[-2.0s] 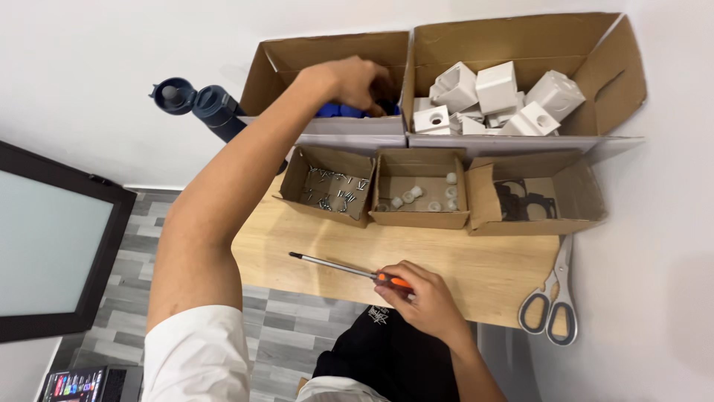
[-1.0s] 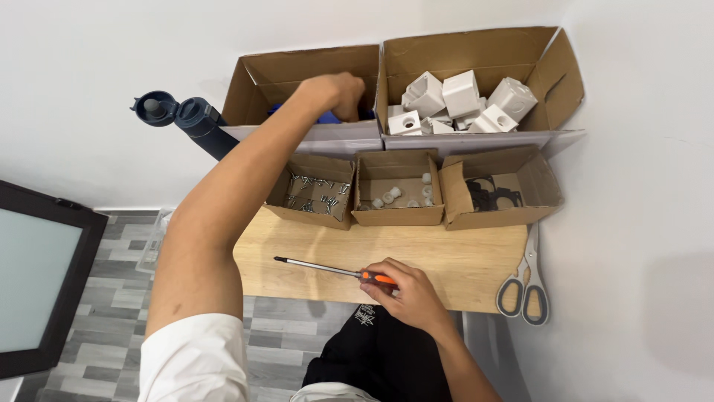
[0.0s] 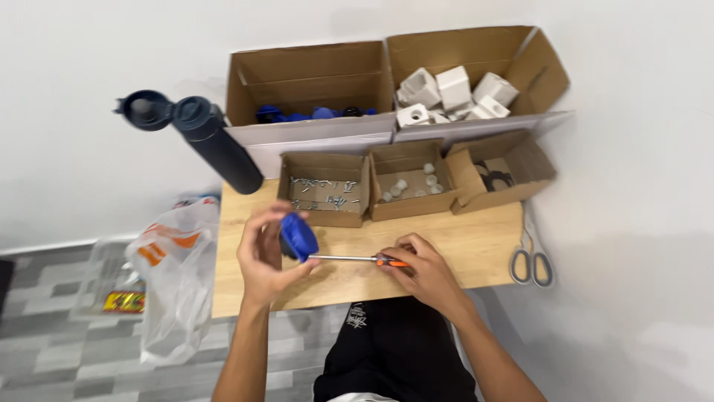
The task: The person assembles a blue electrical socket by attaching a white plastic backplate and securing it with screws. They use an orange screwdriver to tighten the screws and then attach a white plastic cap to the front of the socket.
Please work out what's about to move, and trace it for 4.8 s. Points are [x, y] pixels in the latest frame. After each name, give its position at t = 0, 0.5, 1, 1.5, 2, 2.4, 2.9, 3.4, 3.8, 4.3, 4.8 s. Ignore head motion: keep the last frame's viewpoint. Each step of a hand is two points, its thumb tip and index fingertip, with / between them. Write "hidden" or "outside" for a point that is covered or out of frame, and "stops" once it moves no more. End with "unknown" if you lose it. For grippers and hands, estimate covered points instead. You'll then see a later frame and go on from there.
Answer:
orange-handled screwdriver: [363, 259] [369, 253] [368, 245] stops
blue and black electrical socket: [297, 237] [320, 256] [325, 259] [324, 263] [335, 262] [336, 259] [337, 259] [342, 265] stops
black rubber gasket: hidden hidden hidden hidden hidden hidden hidden [475, 187] [390, 243] [364, 253] [356, 260]
left hand: [324, 263]/[285, 216] [322, 265]/[322, 238] [343, 273]/[324, 240] [344, 276]/[328, 237] [345, 271]/[339, 246] [343, 269]/[335, 242] [346, 273]/[330, 249] [351, 280]/[334, 259] [349, 284]/[332, 261] [347, 280]/[335, 255] [331, 272]/[340, 250]
right hand: [383, 267]/[383, 254] [378, 267]/[379, 247] [379, 266]/[381, 247] [397, 257]/[398, 246] [490, 161]/[486, 151] [482, 174]/[478, 156] [486, 179]/[479, 168] [479, 199]/[492, 183] [396, 249]/[402, 243] [373, 262]/[375, 253] [370, 260]/[367, 261]

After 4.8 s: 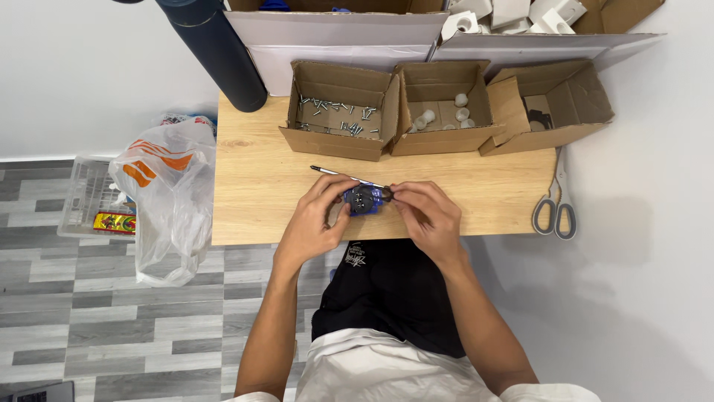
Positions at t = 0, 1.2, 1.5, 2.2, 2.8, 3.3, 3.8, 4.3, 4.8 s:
black rubber gasket: [377, 194] [368, 198] [368, 198] [368, 199] [366, 197] [364, 198] [366, 199] [367, 202] [366, 206]
left hand: [347, 206]/[359, 182] [364, 218]/[361, 180] [365, 219]/[363, 180] [366, 219]/[364, 184] [357, 214]/[363, 207] [345, 211]/[357, 214] [359, 217]/[351, 199] [355, 204]/[352, 197] [351, 204]/[349, 202]
right hand: [393, 196]/[391, 196] [396, 195]/[385, 199] [393, 202]/[382, 199] [378, 214]/[379, 215] stops

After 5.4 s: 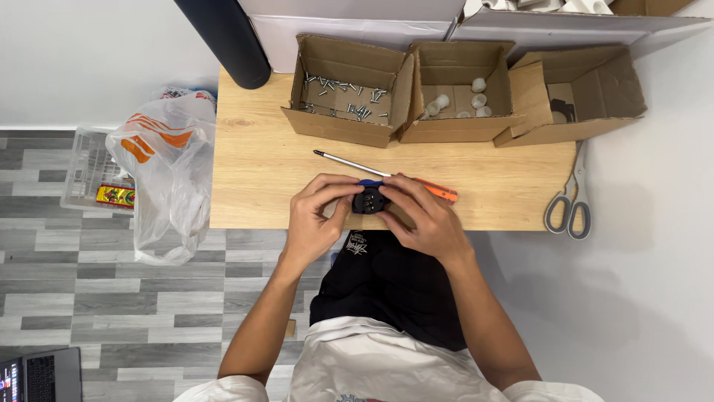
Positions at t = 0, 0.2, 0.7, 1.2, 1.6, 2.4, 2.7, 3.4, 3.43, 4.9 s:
left hand: [351, 194]/[363, 189] [350, 193]/[365, 188] [361, 211]/[367, 185] [367, 219]/[363, 186] [369, 221]/[363, 189] [360, 215]/[364, 217] [361, 216]/[363, 218] [363, 216]/[360, 216] [363, 216]/[360, 216] [372, 221]/[365, 192]
right hand: [381, 210]/[380, 189] [381, 211]/[382, 189] [381, 214]/[381, 187] [381, 218]/[381, 190] [380, 217]/[383, 210] [381, 215]/[385, 219] [380, 216]/[383, 218] [380, 215]/[383, 217] [380, 215]/[383, 217] outside

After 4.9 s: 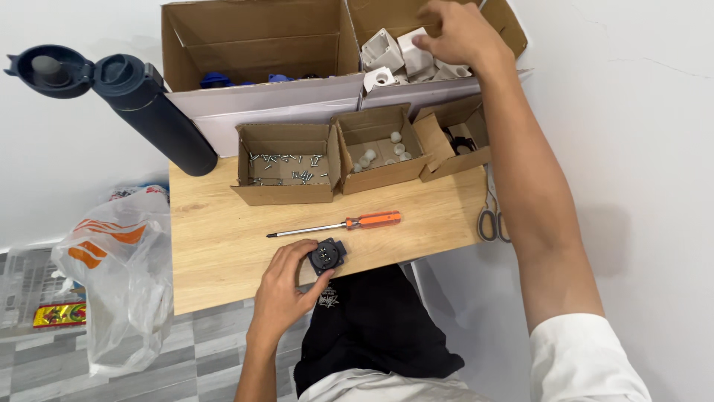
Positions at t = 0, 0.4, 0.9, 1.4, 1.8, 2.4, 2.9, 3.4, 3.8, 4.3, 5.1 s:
blue and black electrical socket: [327, 256] [326, 256] [323, 256] [292, 259] [271, 256] [296, 244] [323, 247] [322, 247] [324, 245] stops
black rubber gasket: [328, 256] [328, 256] [325, 256] [292, 259] [271, 256] hidden hidden hidden hidden hidden hidden
white plastic socket back box: [415, 51] [420, 57] [424, 115] [348, 243] [321, 254] [324, 249] [329, 251] [327, 251] [328, 250] [331, 251] [333, 252]
left hand: [329, 271]/[317, 245] [330, 270]/[317, 246] [331, 274]/[316, 241] [309, 272]/[278, 237] [298, 268]/[259, 246] [307, 258]/[297, 236] [337, 260]/[327, 238] [337, 260]/[331, 242] [337, 259]/[336, 247] [340, 254]/[331, 251] [337, 257]/[330, 254]
right hand: [415, 39]/[419, 18] [416, 51]/[417, 38] [434, 134]/[445, 113] [356, 259]/[352, 254] [327, 271]/[318, 274] [346, 256]/[345, 235] [347, 254]/[344, 235] [344, 254]/[343, 236] [343, 255]/[341, 234] [341, 256]/[345, 240] [336, 265]/[337, 223]

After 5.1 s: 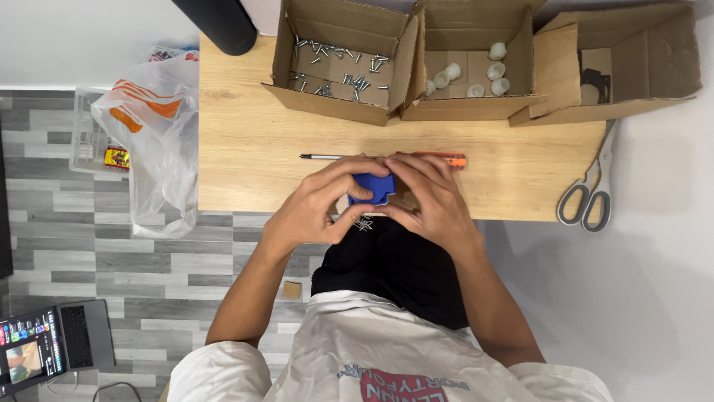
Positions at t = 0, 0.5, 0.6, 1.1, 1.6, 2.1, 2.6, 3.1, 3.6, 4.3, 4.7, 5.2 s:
left hand: [378, 206]/[372, 199] [377, 216]/[384, 193] [377, 217]/[381, 200] [375, 218]/[381, 197] [375, 215]/[371, 183] [377, 214]/[372, 185] [375, 213]/[369, 182] [376, 211]/[371, 178] [375, 210]/[368, 178] [376, 206]/[373, 177] stops
right hand: [375, 207]/[389, 160] [378, 210]/[388, 163] [379, 209]/[387, 164] [379, 210]/[394, 171] [387, 158]/[401, 101] [346, 83]/[328, 46] [358, 77]/[339, 90] [361, 80]/[354, 86] [377, 103]/[375, 96] [392, 196]/[395, 193] [392, 199]/[391, 199] [397, 198]/[388, 201]

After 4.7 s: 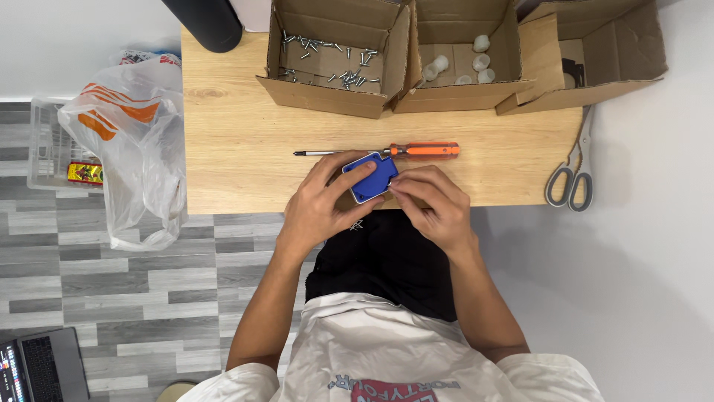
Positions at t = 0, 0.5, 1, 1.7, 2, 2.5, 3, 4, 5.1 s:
orange-handled screwdriver: [378, 151] [378, 151] [378, 151] [458, 141] [522, 180] [493, 189] [482, 187] [420, 170] [414, 174]
small silver screw: [390, 184] [391, 183] [389, 185] [391, 184] [390, 184] [390, 185] [387, 185] [375, 186] [378, 187]
right hand: [395, 187]/[394, 187] [400, 186]/[391, 189] [418, 168]/[420, 149] [498, 157]/[532, 133] [632, 203]/outside [597, 209]/[712, 159] [582, 209]/[696, 169] [485, 160]/[541, 96] [459, 155]/[511, 84]

